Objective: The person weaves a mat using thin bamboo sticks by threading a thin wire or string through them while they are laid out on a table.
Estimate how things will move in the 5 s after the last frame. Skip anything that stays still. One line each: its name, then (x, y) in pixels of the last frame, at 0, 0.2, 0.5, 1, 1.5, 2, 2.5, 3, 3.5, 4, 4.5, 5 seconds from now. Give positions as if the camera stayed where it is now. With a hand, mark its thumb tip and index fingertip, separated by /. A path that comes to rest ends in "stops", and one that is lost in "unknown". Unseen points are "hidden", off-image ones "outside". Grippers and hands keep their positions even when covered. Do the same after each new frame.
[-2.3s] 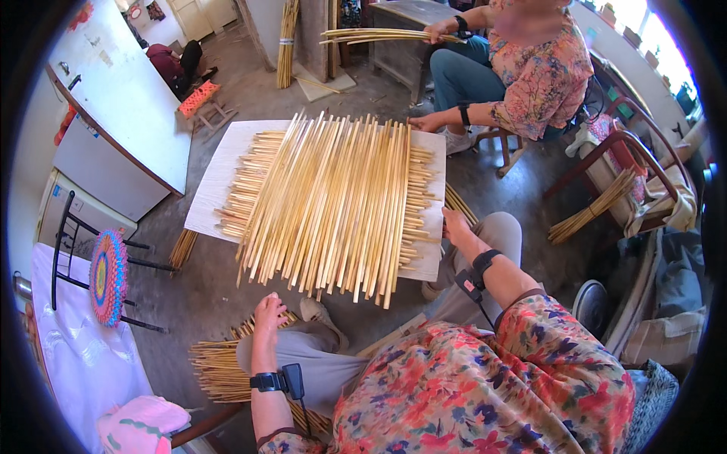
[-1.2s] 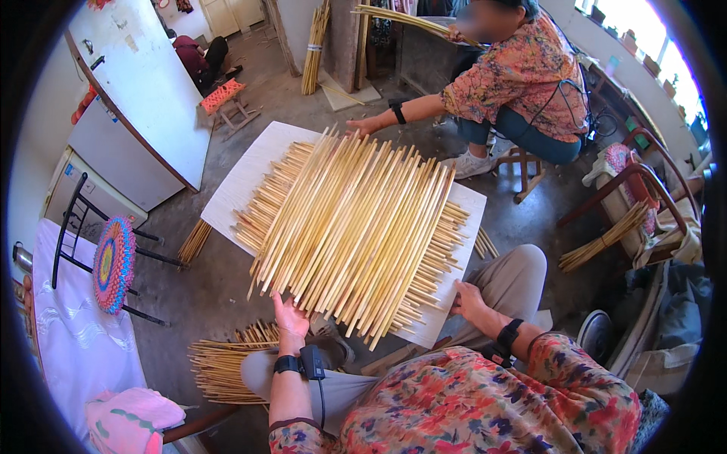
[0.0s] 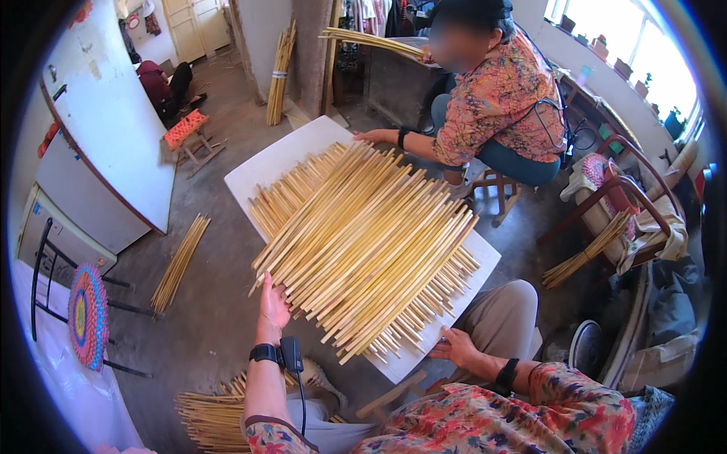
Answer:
white board: (361, 242) (377, 235) (386, 233) (378, 236) stops
bamboo stick mat: (366, 246) (378, 238) (385, 236) (377, 238) stops
left hand: (263, 273)/(293, 277) (272, 246)/(300, 254) (279, 240)/(310, 248) (275, 266)/(266, 264) (358, 277)/(338, 254) (349, 270)/(331, 248) (373, 321)/(369, 290) (362, 313)/(362, 283) (359, 314)/(360, 284) (398, 288)/(386, 259) (398, 287)/(384, 260) (398, 290)/(386, 266)
right hand: (443, 327)/(436, 330) (438, 332)/(429, 336) (442, 330)/(433, 335) (424, 314)/(421, 317) (438, 293)/(438, 275) (451, 280)/(448, 263) (439, 290)/(427, 279) (418, 257)/(419, 235) (413, 260)/(415, 235) (412, 263)/(414, 237) (388, 259)/(385, 232) (384, 267)/(381, 244)

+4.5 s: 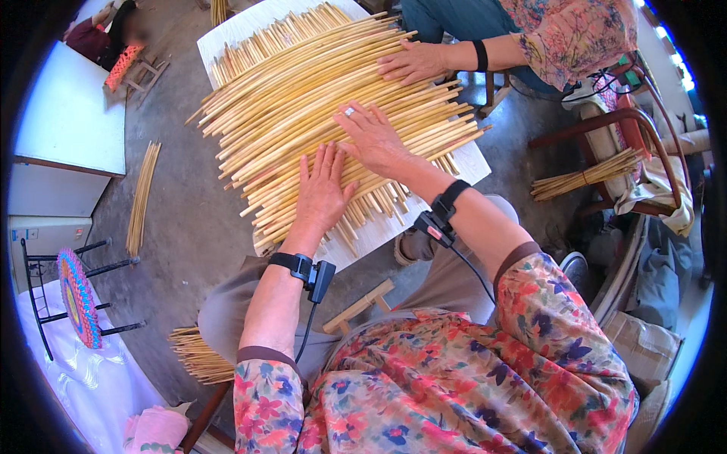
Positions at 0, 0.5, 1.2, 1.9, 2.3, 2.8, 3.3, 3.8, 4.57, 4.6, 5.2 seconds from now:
left hand: (356, 181)/(339, 149) (356, 185)/(342, 156) (327, 133)/(308, 107) (329, 132)/(309, 107) (323, 160)/(305, 134) (322, 182)/(308, 157) (331, 184)/(319, 158) (331, 188)/(320, 162) (324, 181)/(311, 156) (323, 181)/(309, 156) (284, 173)/(279, 167)

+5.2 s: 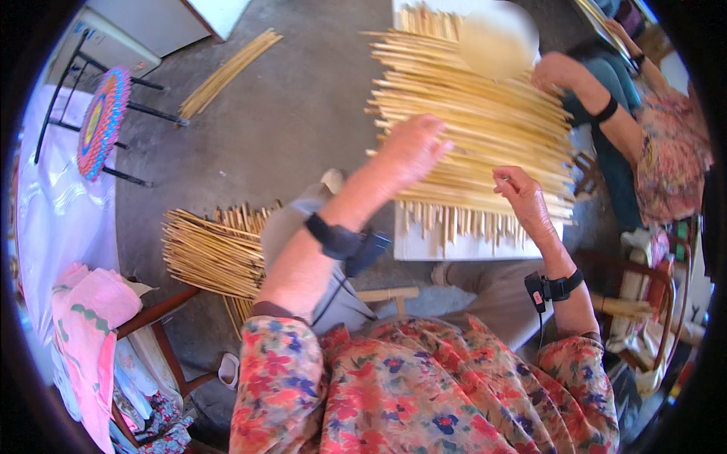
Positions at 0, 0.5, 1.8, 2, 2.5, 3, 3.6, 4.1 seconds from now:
wooden folding stool: (389, 297) (402, 294) (447, 280) hidden hidden hidden hidden hidden
left hand: (448, 146)/(440, 137) (388, 306)/(385, 302) (477, 211)/(474, 214) (469, 129)/(468, 120) (442, 94)/(440, 72) (441, 102)/(439, 80) (464, 76)/(466, 55) (464, 76)/(466, 54)
right hand: (498, 182)/(496, 171) (547, 282)/(549, 272) (551, 244)/(550, 243) (553, 182)/(552, 181) (499, 69)/(503, 68) (512, 60)/(512, 61) (497, 82)/(503, 82) (504, 85)/(509, 85)

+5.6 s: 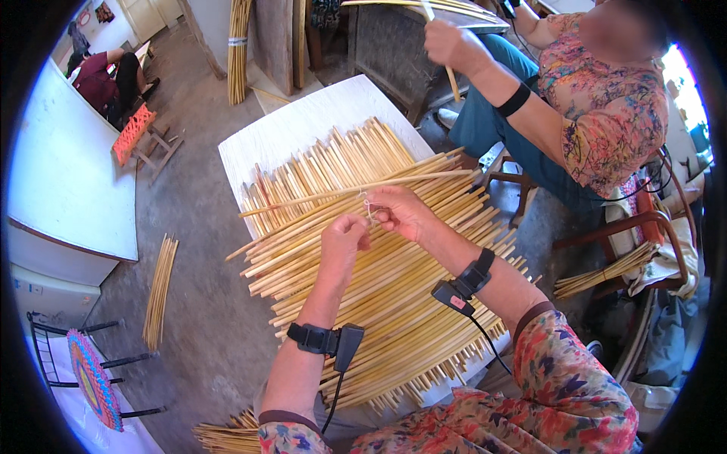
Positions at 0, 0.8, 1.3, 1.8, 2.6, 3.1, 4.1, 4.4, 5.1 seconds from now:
needle with string: (368, 211) (371, 197) (375, 197) (387, 179) (391, 170) (406, 159) (384, 185) (386, 209) (397, 210)
left hand: (363, 219)/(366, 224) (360, 213)/(355, 207) (369, 206)/(374, 203) (359, 205)/(362, 205) (381, 188)/(378, 175) (360, 202)/(360, 196) (350, 200)/(350, 192) (317, 233)/(319, 225) (335, 204)/(335, 198)
right hand: (367, 195)/(367, 199) (382, 211)/(381, 196) (375, 195)/(370, 182) (399, 166)/(395, 158) (402, 161)/(401, 159) (428, 144)/(424, 141) (397, 177)/(391, 170) (393, 203)/(390, 196) (402, 198)/(399, 194)

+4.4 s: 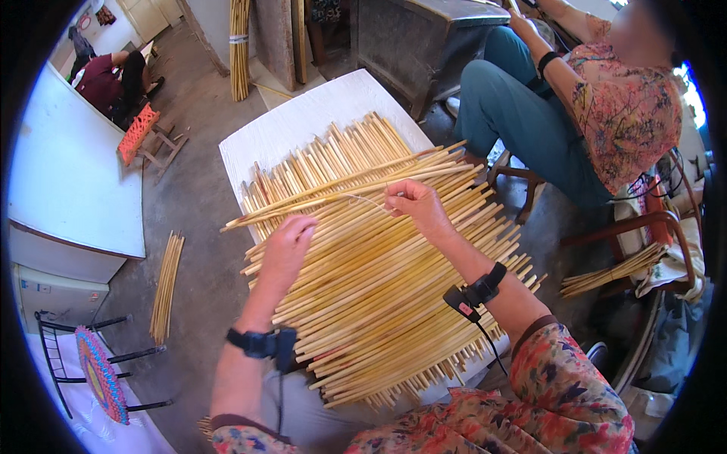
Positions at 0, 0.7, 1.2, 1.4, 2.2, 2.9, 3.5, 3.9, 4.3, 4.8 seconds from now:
needle with string: (382, 205) (392, 206) (383, 220) (381, 216) (359, 90) (325, 78) (378, 171) (369, 197) stops
left hand: (310, 231)/(313, 223) (330, 201)/(330, 195) (328, 198)/(330, 189) (327, 198)/(328, 188) (338, 195)/(342, 183) (340, 201)/(344, 186) (327, 182)/(326, 170) (331, 186)/(331, 181) (323, 190)/(327, 184) (331, 191)/(331, 185)
right hand: (388, 199)/(386, 192) (397, 194)/(394, 190) (392, 227)/(390, 223) (391, 223)/(389, 218) (361, 87)/(357, 91) (322, 84)/(322, 88) (382, 174)/(378, 174) (373, 202)/(371, 202) stops

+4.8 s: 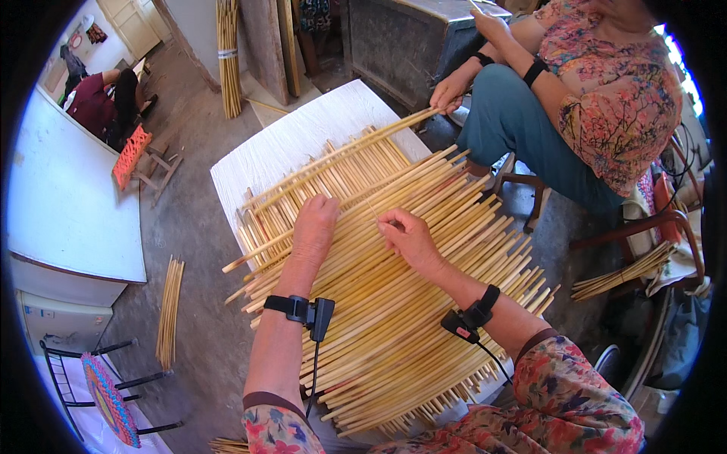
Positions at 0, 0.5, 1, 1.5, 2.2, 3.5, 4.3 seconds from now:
needle with string: (376, 221) (362, 210) (351, 207) (345, 210) (349, 217) (362, 224) (366, 226)
single bamboo stick: (338, 207) (337, 207) (339, 209) (338, 213) (339, 221) stops
left hand: (335, 215)/(335, 208) (333, 212)/(334, 201) (336, 215)/(333, 207) (332, 217)/(328, 209) (335, 226)/(333, 215) (340, 231)/(339, 217) (343, 233)/(344, 220)
right hand: (378, 226)/(378, 224) (365, 214)/(365, 209) (362, 219)/(357, 208) (361, 222)/(352, 208) (363, 226)/(354, 219) (377, 235)/(369, 229) (375, 238)/(367, 235)

